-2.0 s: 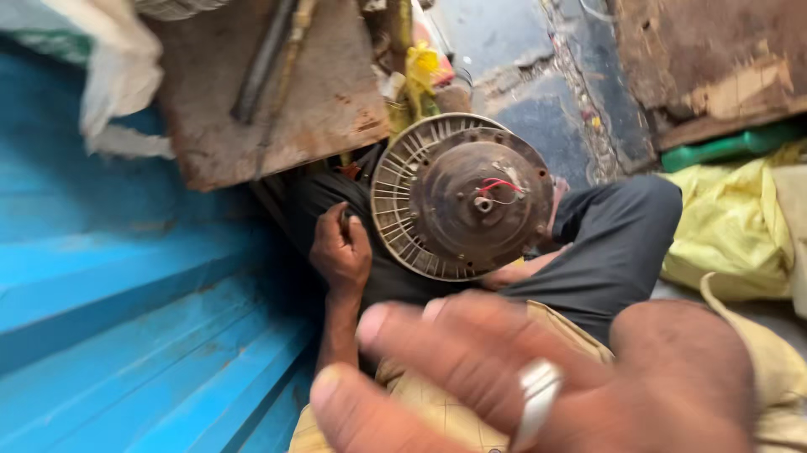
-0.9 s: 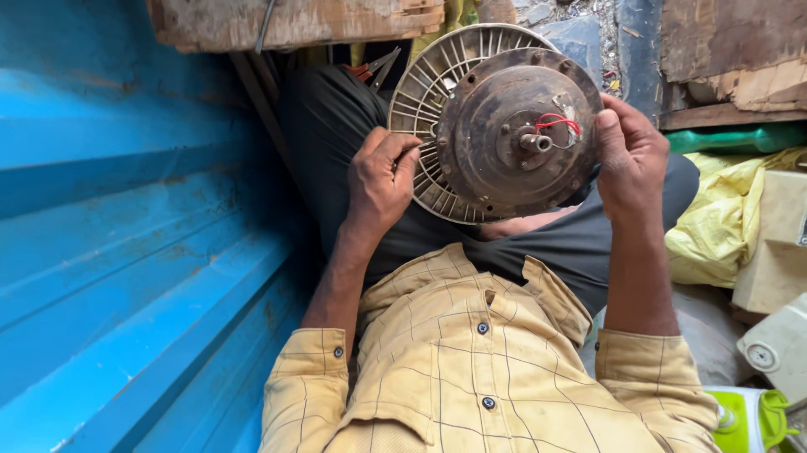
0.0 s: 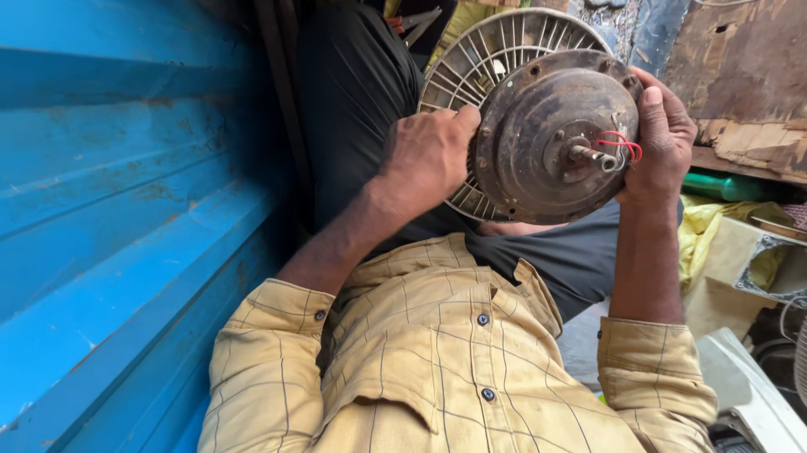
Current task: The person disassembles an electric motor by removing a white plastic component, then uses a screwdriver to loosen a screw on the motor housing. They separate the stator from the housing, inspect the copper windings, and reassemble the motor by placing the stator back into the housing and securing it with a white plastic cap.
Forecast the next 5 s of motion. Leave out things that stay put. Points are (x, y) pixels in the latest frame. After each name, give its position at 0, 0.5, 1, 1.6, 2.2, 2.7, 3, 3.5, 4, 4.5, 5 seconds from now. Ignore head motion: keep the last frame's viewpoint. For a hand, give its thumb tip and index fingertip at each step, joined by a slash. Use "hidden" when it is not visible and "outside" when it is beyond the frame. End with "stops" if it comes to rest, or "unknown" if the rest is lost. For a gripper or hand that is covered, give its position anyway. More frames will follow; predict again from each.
fan motor stator with brown metal cover: (560, 138) (560, 147) (528, 159) (543, 148) (561, 164) (543, 152) (535, 144) (557, 148) (583, 159) (590, 161) (593, 161)
long screwdriver with cream handle: hidden hidden outside outside (713, 279) (690, 279) (708, 264) (700, 251) (744, 269) (776, 246) (743, 206)
left hand: (470, 134)/(461, 136) (465, 138)/(459, 142) (448, 132)/(442, 146) (445, 135)/(442, 139) (462, 164)/(454, 165) (467, 159)/(460, 159) (476, 146)/(464, 149) (494, 142)/(491, 144) (503, 149)/(502, 146) (507, 143)/(502, 140) (513, 148)/(507, 148)
right hand: (656, 90)/(636, 72) (661, 82)/(646, 64) outside (717, 84)/(717, 43) (656, 271)/(653, 254) (644, 281)/(628, 266) (656, 257)/(629, 255) (658, 253)/(634, 252) (665, 283)/(646, 252) (739, 254)/(724, 244) (715, 209)/(697, 216)

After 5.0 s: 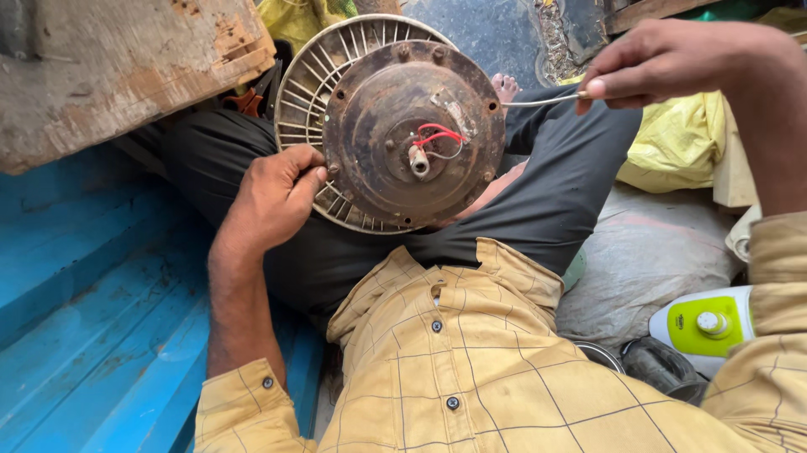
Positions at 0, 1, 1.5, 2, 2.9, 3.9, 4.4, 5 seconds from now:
fan motor stator with brown metal cover: (414, 133) (438, 149) (441, 149) (444, 146) (439, 152) (415, 144) (461, 160) (452, 129)
long screwdriver with cream handle: (588, 96) (592, 146) (604, 127) (620, 121) outside stops
left hand: (324, 169)/(324, 169) (338, 187)/(336, 189) (358, 191)/(358, 202) (358, 188)/(359, 199) (358, 168)/(364, 182) (347, 153)/(353, 165) (301, 130)/(321, 138) (388, 121)/(342, 102)
right hand: (591, 99)/(585, 111) (615, 151)/(637, 149) (623, 128)/(637, 126) (642, 121)/(645, 109) (179, 35)/outside (420, 154)/(424, 126) (584, 82)/(534, 72) (527, 9)/(491, 36)

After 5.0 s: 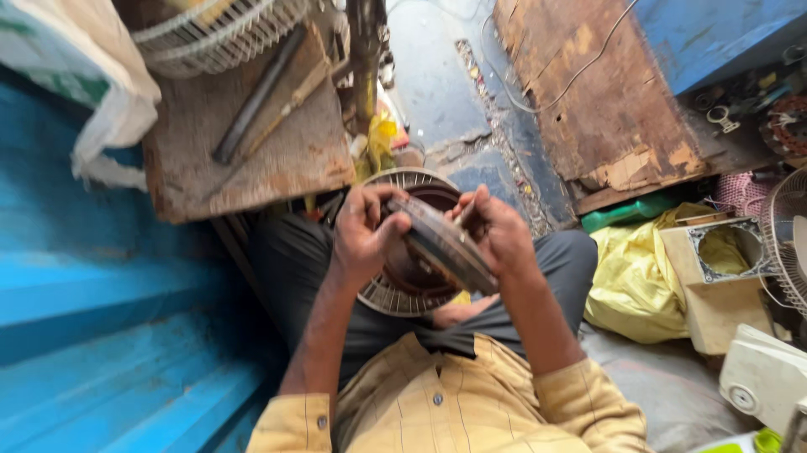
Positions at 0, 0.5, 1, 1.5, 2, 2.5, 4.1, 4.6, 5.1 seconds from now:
fan motor stator with brown metal cover: (441, 245) (460, 230) (458, 234) (462, 243) (464, 244) (471, 233) (507, 226) (533, 210) (523, 222)
small metal bolt: hidden hidden hidden hidden hidden hidden (506, 227) (521, 216) (520, 222)
left hand: (404, 223)/(378, 216) (431, 207)/(403, 206) (421, 234)/(418, 232) (481, 333)/(483, 337) (491, 332)/(489, 337) (404, 299)/(407, 295) (528, 213)/(493, 215) (537, 199)/(521, 199) (533, 204)/(507, 210)
right hand: (489, 190)/(469, 202) (494, 243)/(488, 203) (487, 236)/(489, 196) (492, 234)/(503, 235) (494, 233)/(505, 239) (513, 221)/(518, 219) (636, 202)/(637, 202) unknown

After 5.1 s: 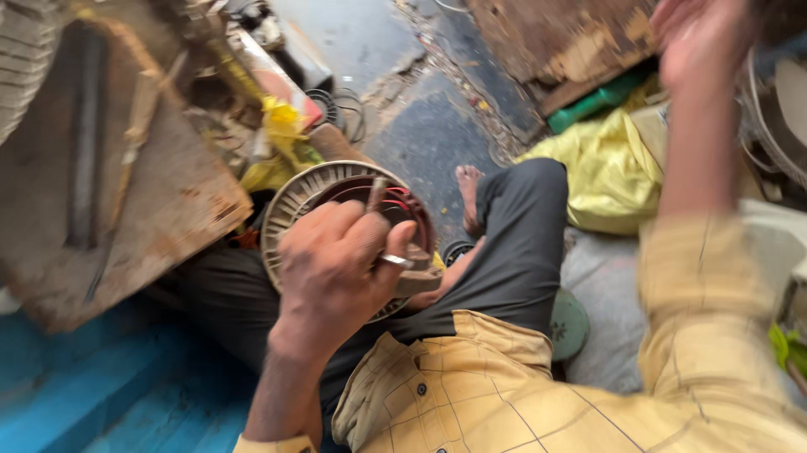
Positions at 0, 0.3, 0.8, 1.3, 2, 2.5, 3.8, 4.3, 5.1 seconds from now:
fan motor stator with brown metal cover: (401, 258) (398, 272) (393, 240) (417, 239) (430, 245) (417, 237) (425, 239) (431, 238) (433, 232)
small metal bolt: (397, 260) (358, 282) hidden hidden hidden hidden hidden hidden hidden
left hand: (409, 227)/(375, 248) (389, 244)/(382, 234) (308, 241)/(327, 214) (325, 225)/(330, 229) (354, 231)/(363, 248) (347, 224)/(367, 234) (353, 221)/(372, 235) (358, 221)/(380, 232) (361, 217)/(384, 231)
right hand: outside (464, 256)/(452, 215) (457, 267)/(453, 224) (494, 208)/(485, 234) (489, 200)/(471, 220) (474, 187)/(465, 216) (485, 194)/(469, 218) (494, 193)/(474, 215) (496, 187)/(474, 204)

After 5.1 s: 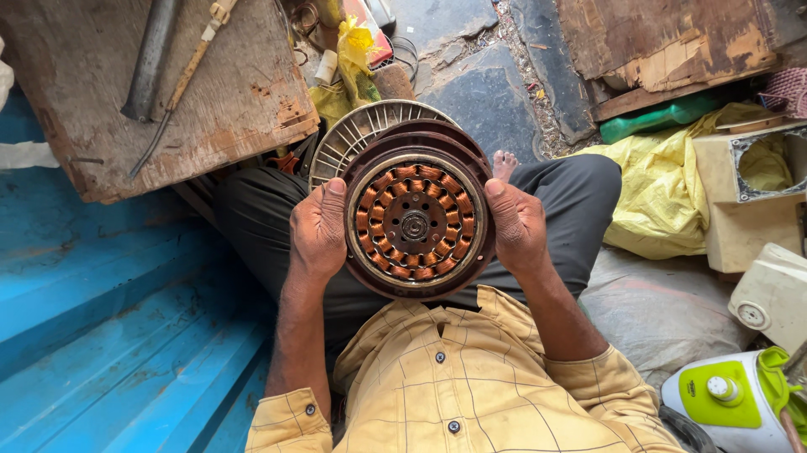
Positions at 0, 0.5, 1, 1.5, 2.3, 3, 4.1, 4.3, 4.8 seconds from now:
fan motor stator with brown metal cover: (415, 220) (416, 217) (420, 213) (443, 212) (455, 204) (460, 201) (472, 207) (438, 196) (429, 177)
left hand: (336, 182)/(361, 204) (336, 179)/(362, 199) (341, 171)/(354, 196) (362, 173)/(372, 204) (374, 168)/(387, 194) (380, 168)/(393, 195) (405, 221)/(389, 241) (393, 234)/(375, 246) (385, 208)/(372, 228)
right hand: (497, 187)/(469, 200) (499, 184)/(468, 191) (501, 179)/(472, 192) (525, 178)/(495, 192) (542, 171)/(509, 182) (543, 168)/(509, 179) (551, 160)/(521, 167) (497, 137)/(466, 136) (506, 101)/(489, 96)

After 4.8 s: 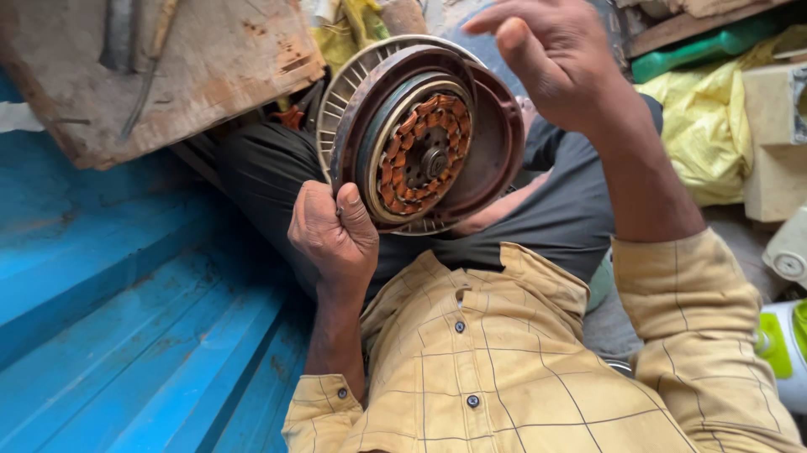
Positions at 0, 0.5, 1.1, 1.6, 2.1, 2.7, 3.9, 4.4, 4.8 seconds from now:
fan motor stator with brown metal cover: (406, 141) (396, 134) (412, 133) (408, 137) (403, 147) (407, 144) (419, 131) (429, 136) (429, 141)
thick dark steel rod: (120, 35) (120, 35) (120, 35) (120, 35) (120, 35) (120, 35) outside outside (340, 132)
small metal bolt: hidden hidden hidden hidden hidden (222, 56) hidden outside outside
left hand: (352, 182)/(342, 205) (332, 168)/(328, 198) (372, 171)/(353, 197) (371, 177)/(353, 202) (362, 179)/(347, 205) (247, 81)/(241, 76) outside (268, 90)/(240, 75) (371, 196)/(345, 181)
right hand: (501, 39)/(481, 33) (425, 189)/(454, 118) (410, 221)/(422, 108) (401, 234)/(407, 95) (390, 224)/(400, 101) (404, 213)/(404, 72) (409, 205)/(410, 68) (412, 208)/(416, 71) (415, 211)/(430, 73)

